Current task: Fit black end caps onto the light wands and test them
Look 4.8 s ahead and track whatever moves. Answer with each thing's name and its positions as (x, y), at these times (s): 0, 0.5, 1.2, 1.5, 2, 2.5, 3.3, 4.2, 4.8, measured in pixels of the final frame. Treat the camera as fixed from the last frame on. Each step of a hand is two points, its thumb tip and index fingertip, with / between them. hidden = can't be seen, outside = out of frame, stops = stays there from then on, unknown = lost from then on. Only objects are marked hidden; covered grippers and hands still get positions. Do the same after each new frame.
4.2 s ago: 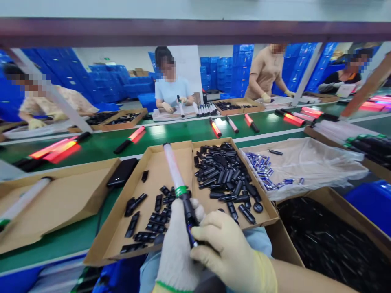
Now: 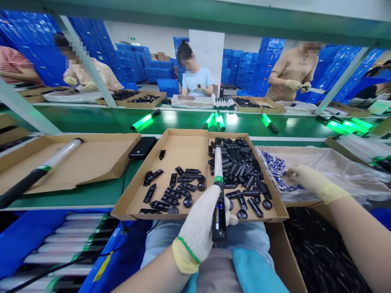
light wand with green band and black handle: (219, 182) (218, 185) (196, 192) (166, 198) (130, 204) (124, 201) (123, 199) (127, 203) (137, 199)
left hand: (220, 187)/(223, 195) (217, 187)/(224, 198) (200, 199)/(201, 201) (169, 199)/(178, 205) (137, 205)/(138, 209) (130, 225)/(130, 211) (130, 222)/(127, 208) (129, 207)/(139, 209) (134, 200)/(153, 201)
right hand: (291, 176)/(287, 177) (282, 173)/(285, 178) (208, 223)/(206, 218) (186, 240)/(170, 222) (157, 222)/(162, 214) (136, 234)/(130, 226) (134, 247)/(130, 232) (153, 229)/(144, 228) (150, 237)/(136, 226)

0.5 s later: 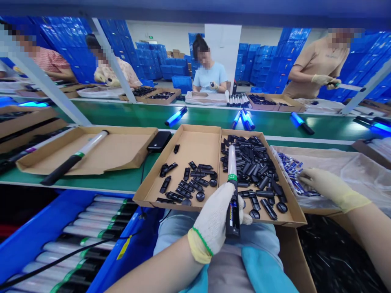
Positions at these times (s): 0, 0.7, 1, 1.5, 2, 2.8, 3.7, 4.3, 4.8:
light wand with green band and black handle: (232, 181) (212, 185) (183, 188) (152, 189) (146, 187) (145, 185) (149, 188) (157, 186) (145, 186)
left hand: (232, 183)/(238, 194) (216, 192)/(216, 194) (187, 189)/(194, 196) (158, 191)/(158, 195) (151, 209)/(151, 197) (151, 206)/(148, 193) (151, 193)/(159, 196) (155, 186)/(172, 189) unknown
right hand: (299, 175)/(303, 181) (223, 216)/(221, 211) (201, 229)/(187, 210) (174, 209)/(178, 202) (156, 217)/(151, 210) (154, 228)/(151, 215) (171, 215)/(163, 213) (168, 222)/(156, 210) (179, 224)/(153, 215)

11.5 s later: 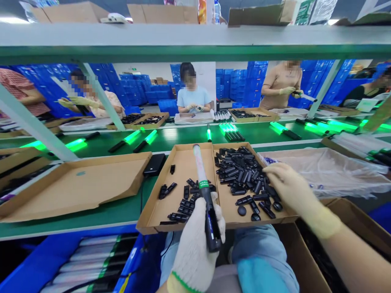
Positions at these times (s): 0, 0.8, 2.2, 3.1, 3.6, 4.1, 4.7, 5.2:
light wand with green band and black handle: (203, 186) (231, 201) (230, 197) (119, 195) (120, 199) (122, 199) (120, 197) (138, 197)
left hand: (207, 201)/(215, 197) (225, 205)/(231, 203) (226, 205)/(230, 206) (121, 208)/(135, 205) (119, 214)/(131, 212) (121, 212)/(134, 209) (120, 210)/(132, 210) (137, 213)/(149, 214)
right hand: (271, 179)/(263, 176) (252, 232)/(232, 230) (250, 218)/(242, 224) (191, 218)/(189, 221) (187, 204)/(188, 208) (183, 215)/(180, 217) (233, 179)/(231, 180) (182, 214)/(179, 217)

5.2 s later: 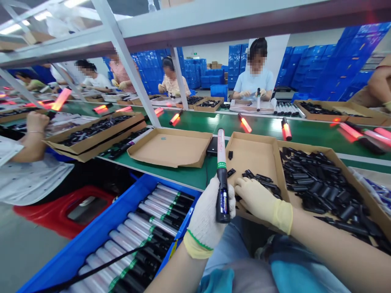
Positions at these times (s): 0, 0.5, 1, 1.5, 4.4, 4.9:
light wand with green band and black handle: (222, 168) (233, 173) (264, 186) (267, 183) hidden hidden
black plastic battery cover: hidden (262, 195) (254, 222) (264, 221) hidden hidden
left hand: (217, 180)/(228, 186) (227, 182)/(239, 193) (245, 192)/(251, 197) (261, 189)/(273, 205) (193, 268)/(190, 260) (204, 250)/(202, 241)
right hand: (243, 195)/(238, 197) (262, 194)/(251, 190) (268, 230)/(251, 238) (303, 231)/(295, 194) (214, 247)/(217, 247) (222, 246)/(222, 249)

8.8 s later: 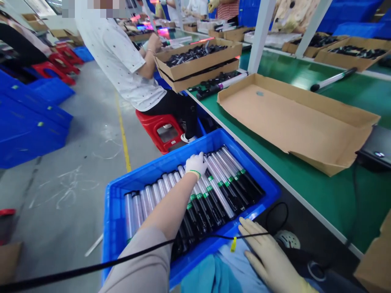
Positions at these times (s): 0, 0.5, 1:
light wand with clear tube and black handle: (211, 181) (175, 184) (176, 214)
left hand: (207, 161)/(203, 155) (179, 184)/(182, 181) (190, 216)/(190, 207)

